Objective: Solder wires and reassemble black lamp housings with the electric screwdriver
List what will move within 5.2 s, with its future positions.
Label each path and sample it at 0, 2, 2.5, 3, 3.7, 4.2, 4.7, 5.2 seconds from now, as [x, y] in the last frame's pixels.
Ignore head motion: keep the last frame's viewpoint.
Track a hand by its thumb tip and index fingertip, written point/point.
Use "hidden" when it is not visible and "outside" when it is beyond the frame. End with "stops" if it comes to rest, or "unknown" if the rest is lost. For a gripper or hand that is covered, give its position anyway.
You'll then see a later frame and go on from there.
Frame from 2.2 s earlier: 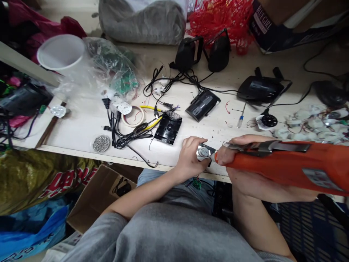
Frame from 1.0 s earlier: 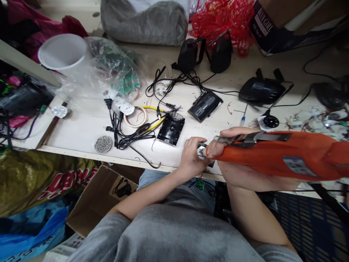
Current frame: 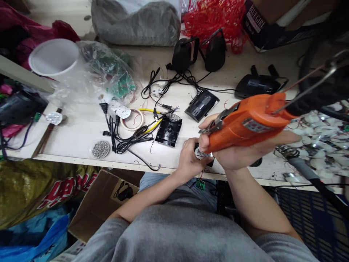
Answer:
orange electric screwdriver: [248, 122] [306, 151] [293, 136] [315, 148] [313, 148] [348, 151] outside outside
white LED motor module with wired circuit board: [200, 151] [202, 152] [202, 153] [204, 154] [209, 151] [195, 148] [200, 151] [208, 152]
left hand: [210, 157]/[202, 143] [213, 158]/[206, 145] [213, 160]/[205, 145] [211, 160]/[209, 145] [216, 158]/[213, 152] [193, 148]/[194, 139] [198, 152]/[203, 144] [205, 160]/[203, 153]
right hand: [301, 144]/[207, 125] outside/[265, 132] outside/[233, 136] outside/[270, 131] outside/[253, 135] outside/[279, 130] [271, 154]/[299, 137] [211, 162]/[218, 148]

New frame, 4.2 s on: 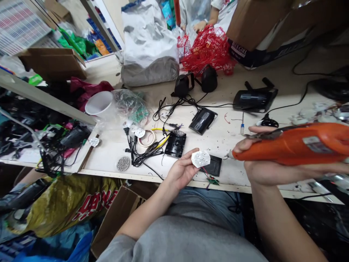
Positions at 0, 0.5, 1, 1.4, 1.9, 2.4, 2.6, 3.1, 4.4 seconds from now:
orange electric screwdriver: [292, 145] [300, 101] [300, 101] [300, 101] [300, 101] [300, 101] [304, 98] [302, 138] [277, 130]
white LED motor module with wired circuit board: [201, 159] [206, 161] [212, 161] [210, 165] stops
left hand: [197, 158]/[198, 151] [203, 162]/[207, 154] [206, 168]/[206, 162] [192, 175]/[194, 176] [147, 149]/[141, 149] [154, 148]/[143, 149] [151, 148]/[141, 146] [177, 157]/[181, 153] [179, 154]/[186, 156]
right hand: [342, 162]/[258, 135] [262, 157]/[284, 140] [213, 169]/[216, 155] [209, 172]/[210, 160] [208, 173]/[210, 157] [268, 142]/[342, 128] [264, 105]/[288, 96] [258, 131]/[266, 127] [316, 133]/[253, 118]

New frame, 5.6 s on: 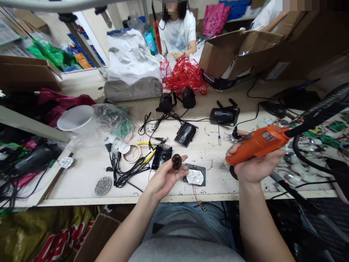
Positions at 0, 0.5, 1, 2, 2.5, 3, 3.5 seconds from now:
orange electric screwdriver: [256, 145] [264, 148] [231, 140] [247, 181] [252, 182] [250, 187] [249, 191]
small black round perforated disc: [177, 162] [174, 169] [175, 171] [176, 167] [177, 173] stops
left hand: [173, 158]/[182, 158] [171, 165]/[179, 165] [172, 168]/[180, 168] [172, 160]/[184, 168] [176, 167]/[183, 171] [176, 170]/[182, 172] [175, 171]/[183, 173]
right hand: [289, 149]/[239, 135] [295, 156]/[243, 136] [249, 145]/[216, 131] [295, 210]/[222, 158] [303, 217]/[214, 160] unknown

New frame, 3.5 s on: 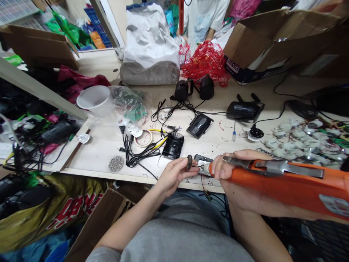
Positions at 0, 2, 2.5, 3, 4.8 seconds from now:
orange electric screwdriver: [284, 183] hidden [300, 180] hidden [265, 161]
small black round perforated disc: [189, 162] [207, 167] stops
left hand: [190, 158]/[195, 162] [210, 176]/[210, 160] [208, 175]/[209, 161] [209, 175]/[209, 161] [211, 176]/[205, 162]

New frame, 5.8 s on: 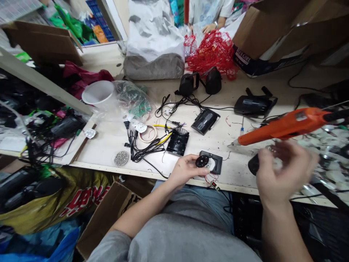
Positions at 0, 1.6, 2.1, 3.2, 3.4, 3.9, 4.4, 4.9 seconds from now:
white LED motor module with wired circuit board: [208, 164] hidden [231, 143] [180, 141] [180, 140] [182, 141] [183, 142] [179, 142]
small black round perforated disc: [202, 161] hidden [224, 130] hidden hidden hidden hidden hidden
left hand: [214, 173]/[205, 162] [208, 224]/[203, 224] [117, 157]/[128, 153] [181, 158]/[183, 160] [182, 158]/[182, 161] [181, 153]/[170, 140] [184, 153]/[173, 134] [177, 154]/[165, 138]

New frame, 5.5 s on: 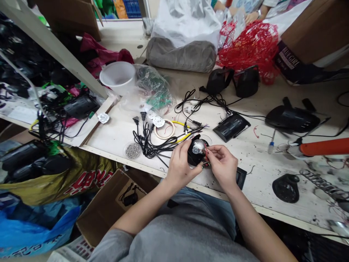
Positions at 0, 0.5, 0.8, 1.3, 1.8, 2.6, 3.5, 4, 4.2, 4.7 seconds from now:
open black lamp housing half: [195, 153] [195, 152] [195, 152] [196, 151] [199, 150] [198, 152] [189, 148] [193, 149] [196, 149] [196, 147]
left hand: [199, 160]/[191, 140] [202, 163]/[192, 138] [201, 162]/[193, 137] [205, 161]/[195, 136] [214, 164]/[196, 133] [214, 161]/[199, 137] [202, 158]/[190, 133] [206, 161]/[194, 135] [201, 161]/[195, 136] [191, 161]/[188, 138]
right hand: [205, 148]/[207, 149] [206, 148]/[207, 148] [207, 147]/[206, 146] [207, 147]/[206, 148] [215, 148]/[207, 144] [212, 147]/[203, 144] [200, 156]/[206, 142] [215, 160]/[206, 152] [221, 155]/[209, 150] [219, 155]/[203, 148]

